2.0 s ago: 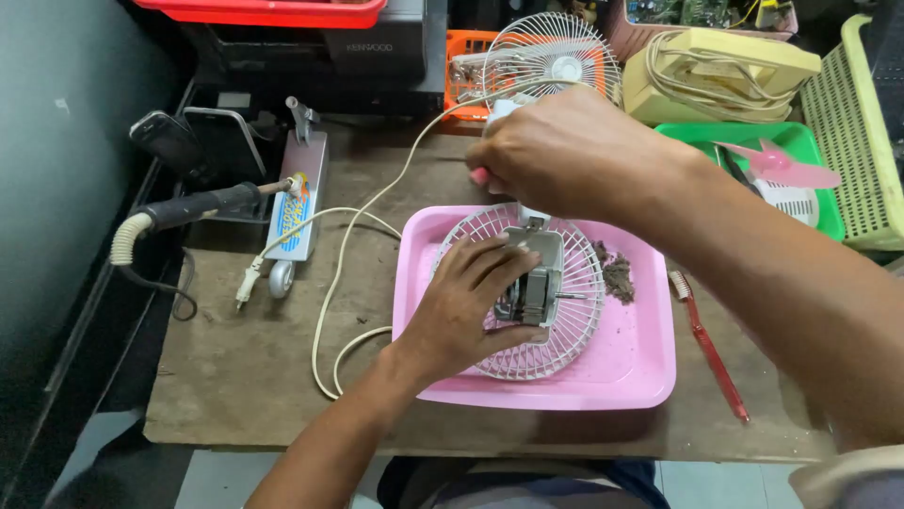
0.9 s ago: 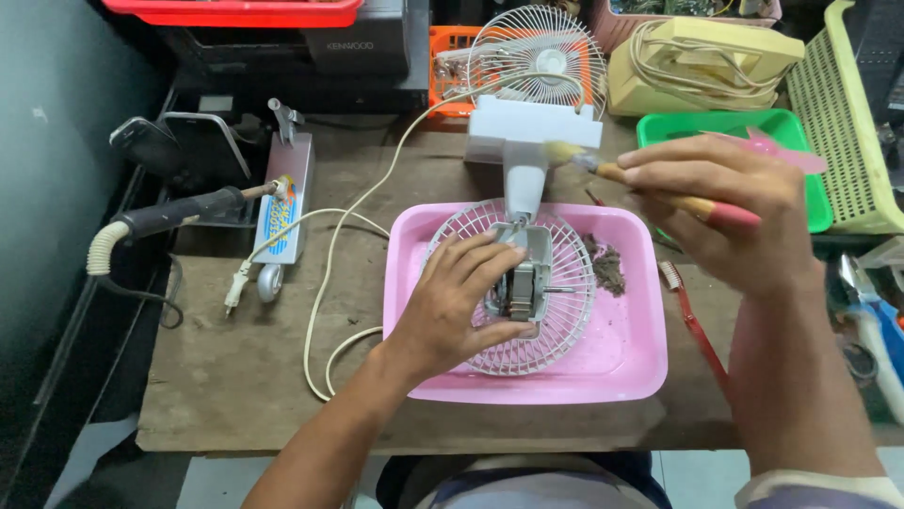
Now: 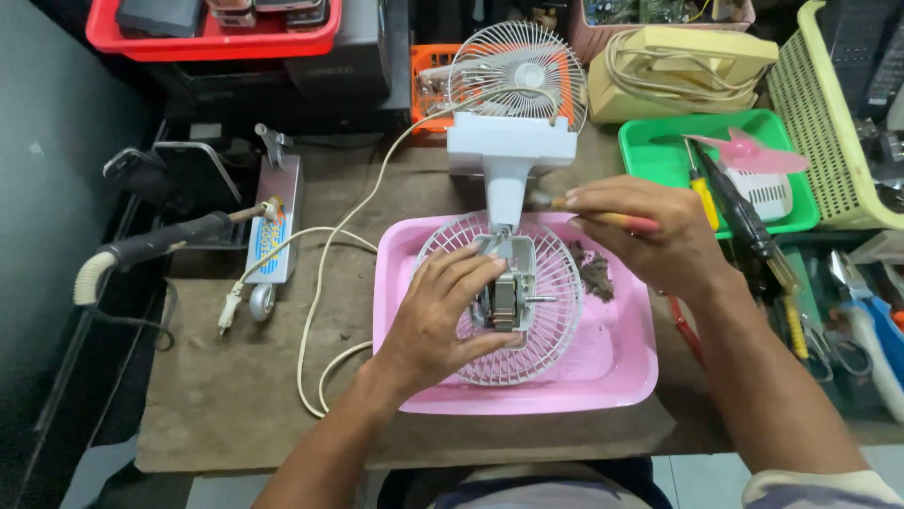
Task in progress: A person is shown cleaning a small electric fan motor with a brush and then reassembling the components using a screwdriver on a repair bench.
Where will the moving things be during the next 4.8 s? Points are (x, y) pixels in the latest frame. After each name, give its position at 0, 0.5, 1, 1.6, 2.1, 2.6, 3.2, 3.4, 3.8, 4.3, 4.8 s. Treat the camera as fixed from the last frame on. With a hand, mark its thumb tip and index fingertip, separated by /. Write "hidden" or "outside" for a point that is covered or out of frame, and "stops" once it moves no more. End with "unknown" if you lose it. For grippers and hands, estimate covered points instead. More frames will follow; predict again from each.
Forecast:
wooden paintbrush with red tip: (593, 212) (602, 209) (613, 235) (582, 246) (489, 246) (509, 253) (534, 279) (549, 285) (580, 271) (526, 267) (638, 245)
left hand: (518, 339)/(503, 260) (519, 337)/(507, 259) (521, 349)/(499, 257) (468, 288)/(446, 257) (506, 331)/(474, 257) (511, 331)/(477, 251) (507, 331)/(486, 265) (506, 329)/(487, 265) (507, 330)/(486, 266) (509, 332)/(485, 267) (503, 328)/(476, 256)
right hand: (575, 218)/(570, 211) (580, 219)/(579, 204) (590, 238)/(593, 227) (558, 257)/(566, 254) (488, 256)/(487, 248) (500, 276)/(508, 265) (536, 286)/(517, 277) (557, 295)/(530, 285) (556, 288)/(546, 267) (508, 290)/(497, 265) (604, 253)/(609, 227)

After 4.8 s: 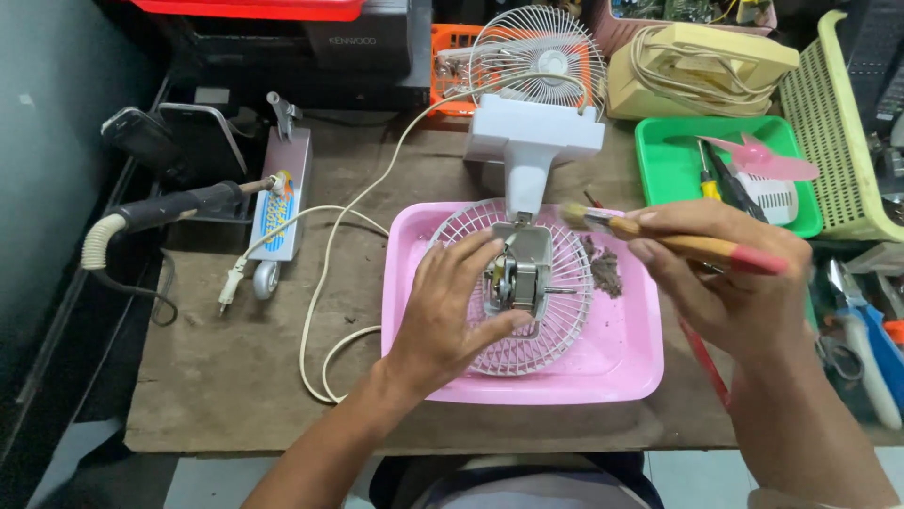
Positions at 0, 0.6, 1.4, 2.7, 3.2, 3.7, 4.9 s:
wooden paintbrush with red tip: (671, 240) (716, 315) (667, 315) hidden (669, 311) (676, 298) (675, 275)
fan motor with yellow coil: (520, 286) (529, 287) (526, 291) (504, 246) (511, 253) (514, 256) (506, 257)
left hand: (524, 317)/(500, 243) (462, 280)/(460, 291) (534, 333)/(539, 254) (511, 268)/(507, 197) (504, 273)/(509, 202) (509, 282)/(513, 209) (506, 287)/(513, 218)
right hand: (639, 246)/(646, 220) (709, 328)/(709, 308) (690, 374)/(659, 314) (579, 240)/(568, 227) (689, 348)/(675, 334) (687, 345)/(664, 309) (644, 270)/(641, 260)

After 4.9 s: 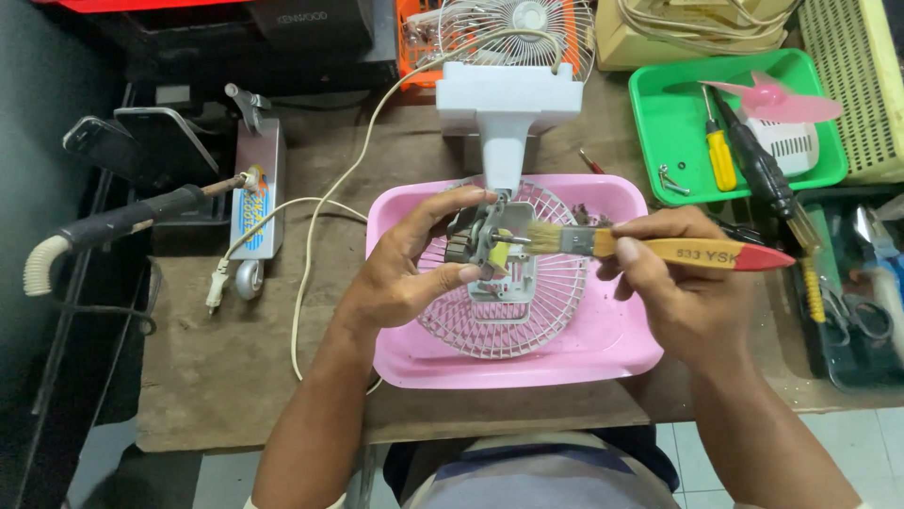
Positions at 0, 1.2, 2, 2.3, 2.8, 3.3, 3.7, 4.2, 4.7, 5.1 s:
wooden paintbrush with red tip: (657, 249) (667, 229) (751, 246) (710, 188) (683, 166) stops
fan motor with yellow coil: (476, 240) (478, 241) (501, 260) stops
red toothbrush: (734, 291) (734, 291) (734, 291) (734, 291) (734, 291) (718, 293) (747, 149) (712, 144) stops
black-handled screwdriver: (742, 233) (742, 233) (742, 233) (742, 233) (742, 233) (742, 233) (742, 233) (742, 233) (730, 223) (740, 283)
left hand: (479, 273)/(481, 197) (480, 272)/(477, 197) (520, 300)/(519, 232) (522, 307)/(524, 240) (520, 306)/(523, 238) (521, 307)/(524, 239) (522, 307)/(523, 239) (524, 308)/(525, 237) (524, 311)/(518, 228) (522, 308)/(516, 229)
right hand: (625, 244)/(623, 232) (641, 231)/(648, 207) (762, 263)/(741, 237) (733, 207)/(704, 183) (710, 191)/(684, 160) (707, 314)/(730, 319) (751, 168)/(758, 165) (748, 238)/(760, 256) (746, 255)/(742, 267) (736, 311)/(758, 320)

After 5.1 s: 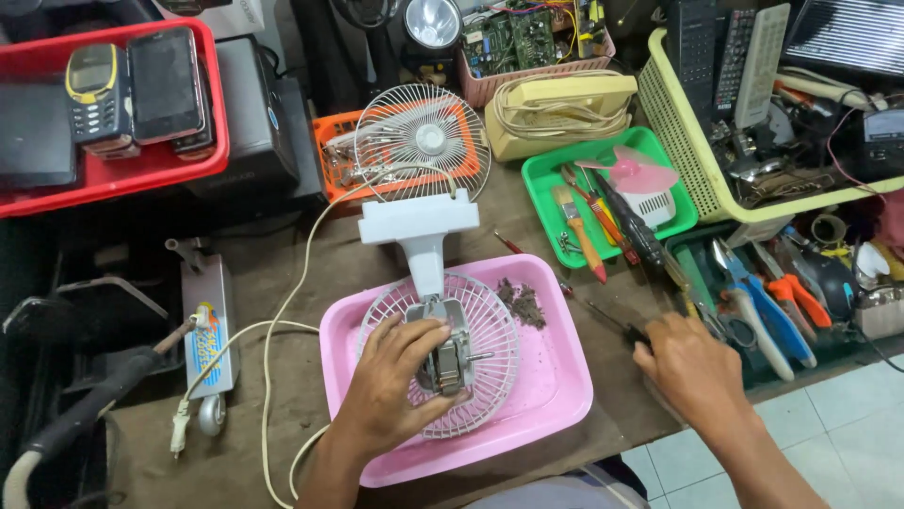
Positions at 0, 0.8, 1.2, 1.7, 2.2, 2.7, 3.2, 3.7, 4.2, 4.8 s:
fan motor with yellow coil: (445, 362) (443, 361) (441, 365) (437, 369) (423, 351) (421, 347) (424, 348) (441, 357) stops
black-handled screwdriver: (631, 334) (554, 204) (555, 223) (557, 249) stops
clear and red tester screwdriver: (513, 247) (513, 247) (506, 240) (593, 222) (601, 386) (561, 286) (531, 274) (516, 267) (507, 272) (520, 272)
left hand: (465, 394)/(446, 334) (460, 393)/(445, 333) (457, 397)/(442, 325) (458, 397)/(436, 334) (435, 383)/(411, 314) (432, 378)/(406, 314) (434, 383)/(408, 312) (462, 395)/(439, 325) stops
right hand: (642, 346)/(661, 349) (560, 227)/(567, 214) (513, 245)/(520, 241) (581, 219)/(574, 189) (569, 414)/(544, 371) (552, 307)/(577, 213) (503, 293)/(549, 240) (488, 283)/(540, 227) (481, 288)/(528, 230) (509, 260)/(543, 230)

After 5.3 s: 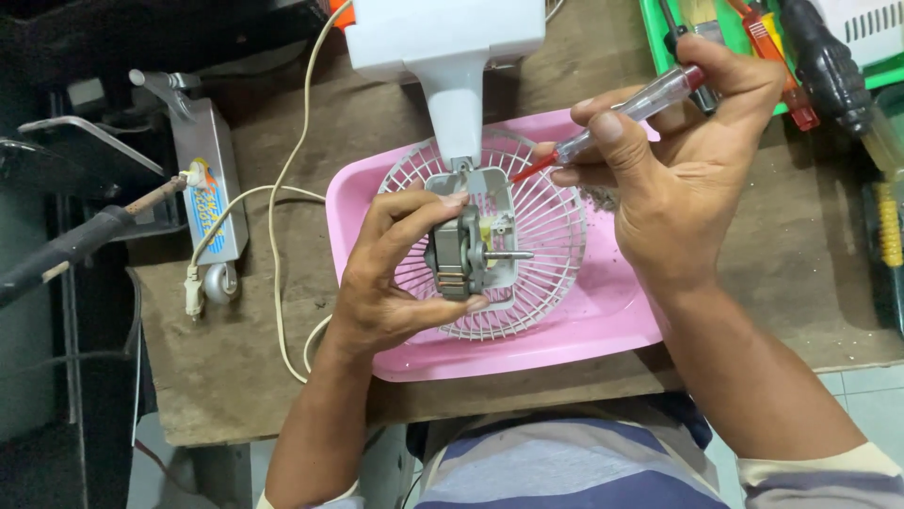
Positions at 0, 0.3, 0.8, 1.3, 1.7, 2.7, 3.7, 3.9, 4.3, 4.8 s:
fan motor with yellow coil: (459, 254) (462, 257) (409, 215) (383, 198) (388, 201) (461, 253) (474, 265) (469, 262) (469, 254) (482, 250)
clear and red tester screwdriver: (610, 123) (617, 121) (602, 134) (567, 144) (553, 152) (588, 136) (535, 215) (532, 202) (533, 212) (532, 212)
cream power cord with plug: (192, 294) (192, 294) (192, 294) (192, 294) (192, 294) (192, 294) (192, 294) (192, 294) (186, 310) (199, 400)
left hand: (485, 305)/(452, 202) (492, 303)/(458, 209) (399, 256)/(379, 162) (351, 221)/(361, 152) (356, 224)/(363, 155) (490, 302)/(444, 200) (494, 330)/(460, 219) (368, 321)/(352, 273) (195, 307)/(164, 274) (203, 404)/(185, 403)
right hand: (598, 106)/(686, 64) (621, 97)/(695, 57) (610, 102)/(673, 65) (595, 113)/(650, 102) (569, 130)/(619, 111) (622, 90)/(669, 79) (509, 293)/(510, 196) (490, 317)/(474, 227) (489, 292)/(479, 228) (496, 269)/(492, 214)

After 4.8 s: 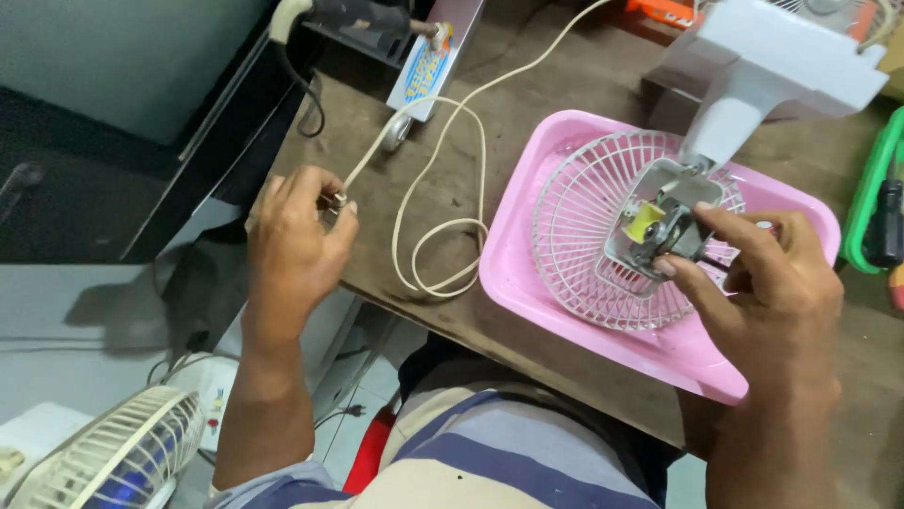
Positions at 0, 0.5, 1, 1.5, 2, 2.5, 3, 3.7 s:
cream power cord with plug: (328, 206) (258, 216) (301, 217) stops
left hand: (348, 209)/(340, 198) (266, 213)/(267, 190) (444, 240)/(450, 196) (602, 297)/(711, 144) (627, 286)/(666, 149) (630, 276)/(658, 157) (653, 283)/(697, 173) (656, 289)/(714, 179)
right hand: (663, 261)/(707, 214) (664, 266)/(707, 215) (663, 270)/(698, 216) (635, 288)/(706, 206) (675, 285)/(733, 200) (680, 287)/(736, 202) (663, 292)/(731, 195) (642, 296)/(707, 201)

